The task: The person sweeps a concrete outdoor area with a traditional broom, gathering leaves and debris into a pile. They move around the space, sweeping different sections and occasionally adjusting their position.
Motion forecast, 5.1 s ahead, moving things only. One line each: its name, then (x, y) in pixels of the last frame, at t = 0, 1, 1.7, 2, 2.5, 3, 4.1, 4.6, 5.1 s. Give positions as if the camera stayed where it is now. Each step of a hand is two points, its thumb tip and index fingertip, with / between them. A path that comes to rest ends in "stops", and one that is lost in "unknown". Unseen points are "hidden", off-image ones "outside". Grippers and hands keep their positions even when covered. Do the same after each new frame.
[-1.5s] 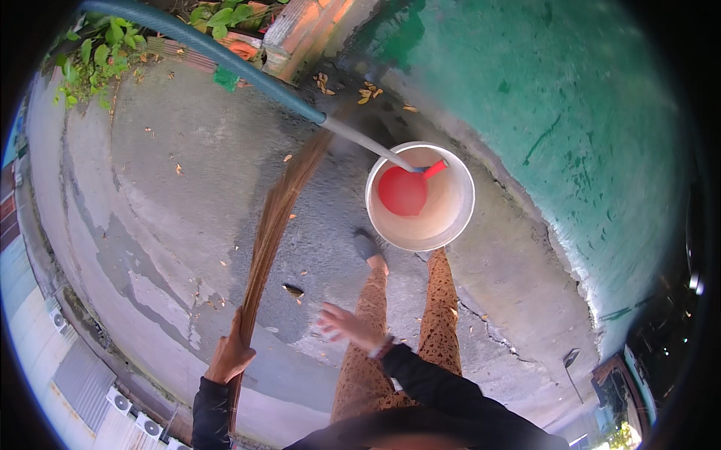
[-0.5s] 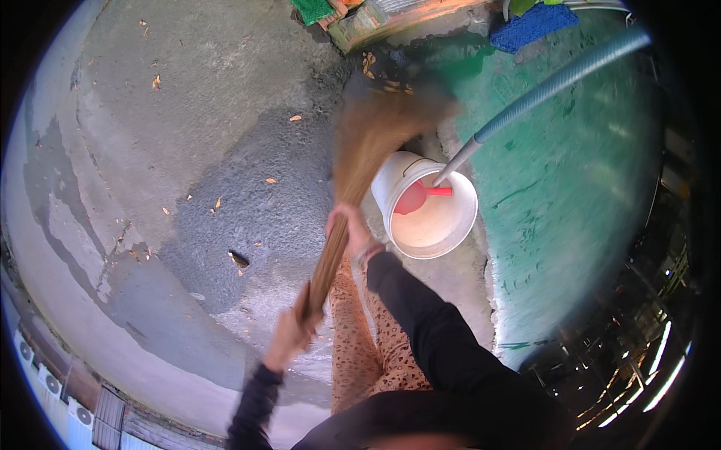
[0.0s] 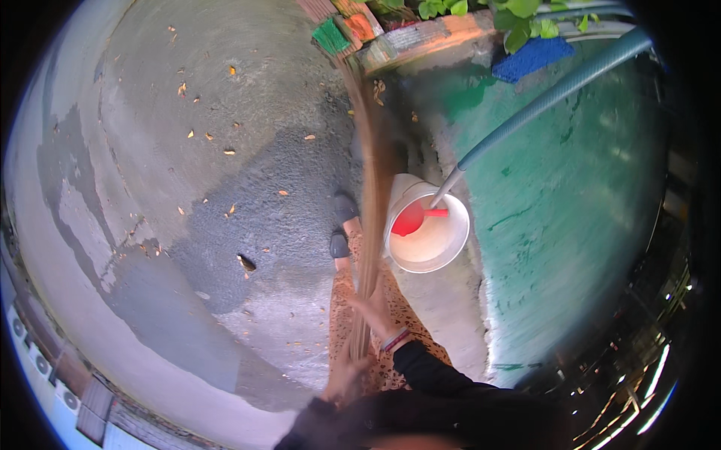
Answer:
brown stick broom: (373, 214) (389, 212) (377, 212) (391, 230) (384, 234) (380, 234) (422, 224) (415, 234) (358, 245)
left hand: (366, 360)/(353, 328) (353, 290)/(352, 293) (371, 287)/(369, 291) (428, 344)/(425, 337) (445, 335)/(443, 330) (438, 327)/(436, 330) (497, 316)/(497, 321) (481, 310)/(480, 314) (416, 317)/(412, 317)
right hand: (349, 297)/(367, 271) (356, 236)/(362, 230) (362, 236)/(365, 230) (399, 287)/(410, 247) (401, 284)/(406, 243) (393, 277)/(400, 238) (447, 274)/(445, 232) (430, 275)/(428, 235) (369, 275)/(365, 240)

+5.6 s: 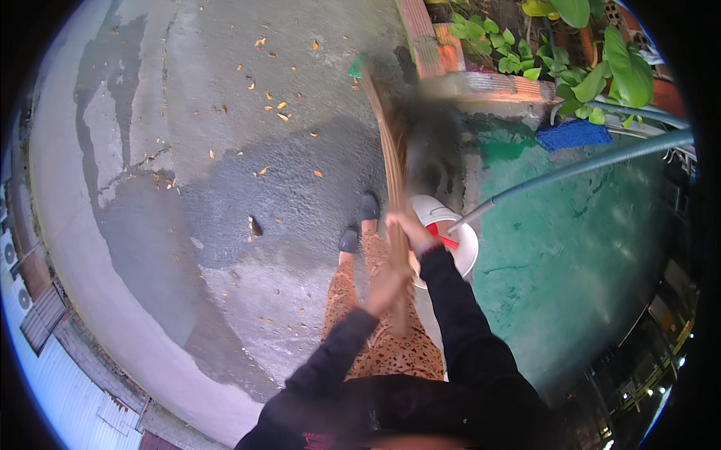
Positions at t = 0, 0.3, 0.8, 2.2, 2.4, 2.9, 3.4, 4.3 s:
brown stick broom: (395, 197) (404, 189) (356, 196) (251, 196) (253, 202) (221, 189) (221, 175) (202, 122)
green scouring pad: (356, 69) (265, 75) (265, 75) (265, 75) (274, 79) (306, 53) (453, 56) (453, 56)
left hand: (416, 271)/(417, 271) (393, 291)/(392, 291) (369, 303)/(367, 294) (261, 288)/(261, 288) (259, 271)/(262, 276) (214, 242)/(222, 240) (230, 221)/(232, 217) (219, 127)/(221, 129)
right hand: (393, 219)/(398, 203) (382, 234)/(396, 212) (347, 242)/(352, 224) (275, 70)/(286, 64) (279, 73)/(283, 67) (319, 55)/(323, 54) (447, 89)/(450, 99) (317, 154)/(321, 152)

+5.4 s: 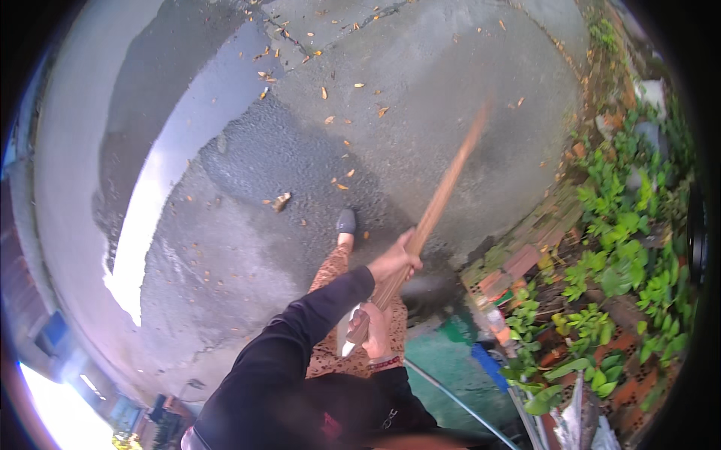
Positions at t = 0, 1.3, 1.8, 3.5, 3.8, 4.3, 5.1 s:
brown stick broom: (426, 227) (327, 277) (334, 122) (331, 141) (256, 180) (241, 256) (238, 337)
left hand: (419, 261)/(414, 235) (364, 260)/(363, 262) (380, 97)/(380, 105) (370, 109)/(374, 124) (302, 178)/(293, 180) (266, 235)/(271, 236) (255, 314)/(257, 315)
right hand: (362, 299)/(364, 297) (412, 284)/(415, 280) (413, 141)/(412, 142) (376, 151)/(381, 156) (354, 238)/(353, 234) (256, 267)/(262, 266) (241, 331)/(247, 329)

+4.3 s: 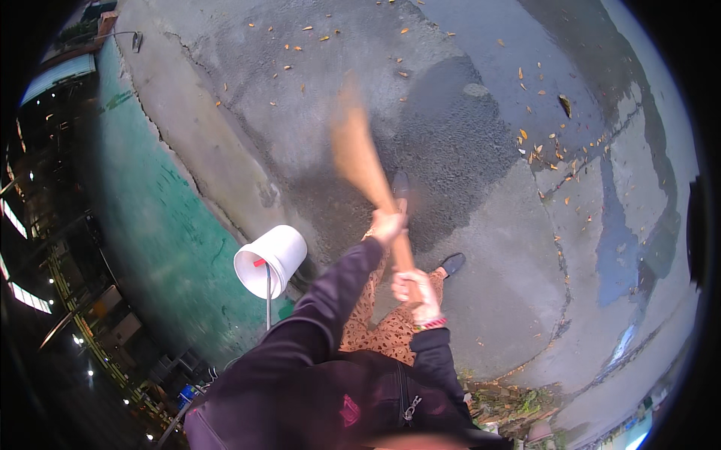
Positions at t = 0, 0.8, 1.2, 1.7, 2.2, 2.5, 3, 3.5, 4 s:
brown stick broom: (383, 197) (259, 181) (466, 41) (259, 94) outside (262, 23) (209, 81) (221, 32) (222, 14)
left hand: (404, 217)/(403, 221) (298, 196)/(297, 201) (479, 80)/(469, 77) (299, 126)/(295, 127) (367, 25)/(364, 29) (267, 58)/(266, 59) (235, 80)/(235, 91) (226, 51)/(228, 55) (250, 12)/(248, 21)
right hand: (398, 272)/(395, 270) (293, 227)/(295, 228) (452, 108)/(452, 111) (290, 154)/(294, 155) (326, 47)/(328, 51) (238, 101)/(249, 97) (210, 86)/(216, 89) (204, 90)/(219, 83) (233, 5)/(237, 9)

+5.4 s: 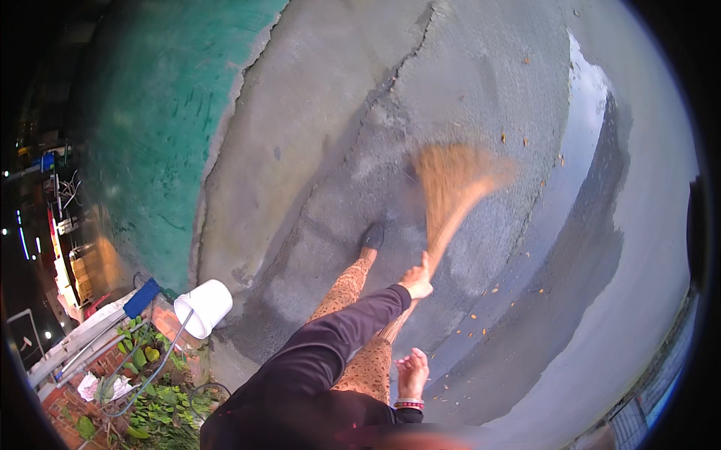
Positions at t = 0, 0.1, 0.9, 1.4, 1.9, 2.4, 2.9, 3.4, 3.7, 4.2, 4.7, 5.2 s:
brown stick broom: (442, 236) (460, 243) (368, 149) (567, 250) (409, 54) (594, 162) (449, 14) (602, 222) (521, 72) (562, 95) (560, 55) (582, 72)
left hand: (424, 282)/(419, 249) (435, 279)/(441, 247) (388, 179)/(368, 168) (534, 281)/(535, 253) (422, 79)/(418, 80) (584, 161)/(580, 157) (448, 55)/(442, 56) (583, 238)/(577, 238) (508, 115)/(495, 99) (553, 121)/(540, 105) (556, 79)/(542, 65) (580, 99)/(563, 81)
right hand: (415, 356)/(415, 351) (398, 339)/(397, 333) (485, 314)/(483, 311) (515, 329)/(514, 325) (478, 331)/(478, 327) (592, 167)/(569, 165) (475, 47)/(461, 55) (565, 208)/(558, 211) (501, 121)/(490, 121) (562, 111)/(558, 110) (548, 68)/(545, 71) (602, 97)/(596, 94)

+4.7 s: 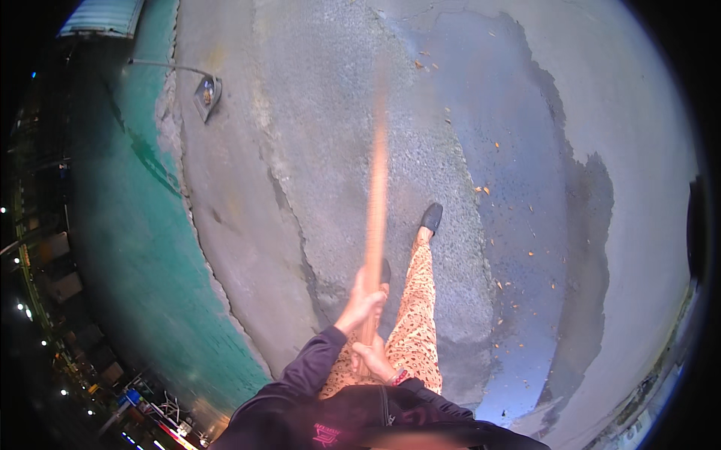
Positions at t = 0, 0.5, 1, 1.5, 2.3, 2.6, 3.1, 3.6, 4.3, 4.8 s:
brown stick broom: (375, 219) (419, 159) (380, 119) (375, 74) (255, 59) (390, 14) (371, 45) (460, 281) (467, 350) (420, 432)
left hand: (379, 293)/(366, 265) (438, 197)/(412, 184) (396, 194)/(373, 172) (400, 108)/(383, 104) (279, 82)/(278, 85) (400, 38)/(390, 38) (370, 74)/(365, 74) (371, 285)/(382, 277) (404, 344)/(404, 339) (525, 350)/(530, 344)
right hand: (354, 341)/(356, 340) (446, 224)/(439, 223) (371, 253)/(373, 245) (399, 105)/(389, 106) (269, 74)/(272, 78) (386, 28)/(383, 31) (344, 81)/(343, 86) (323, 263)/(329, 260) (399, 367)/(403, 361) (376, 415)/(372, 414)

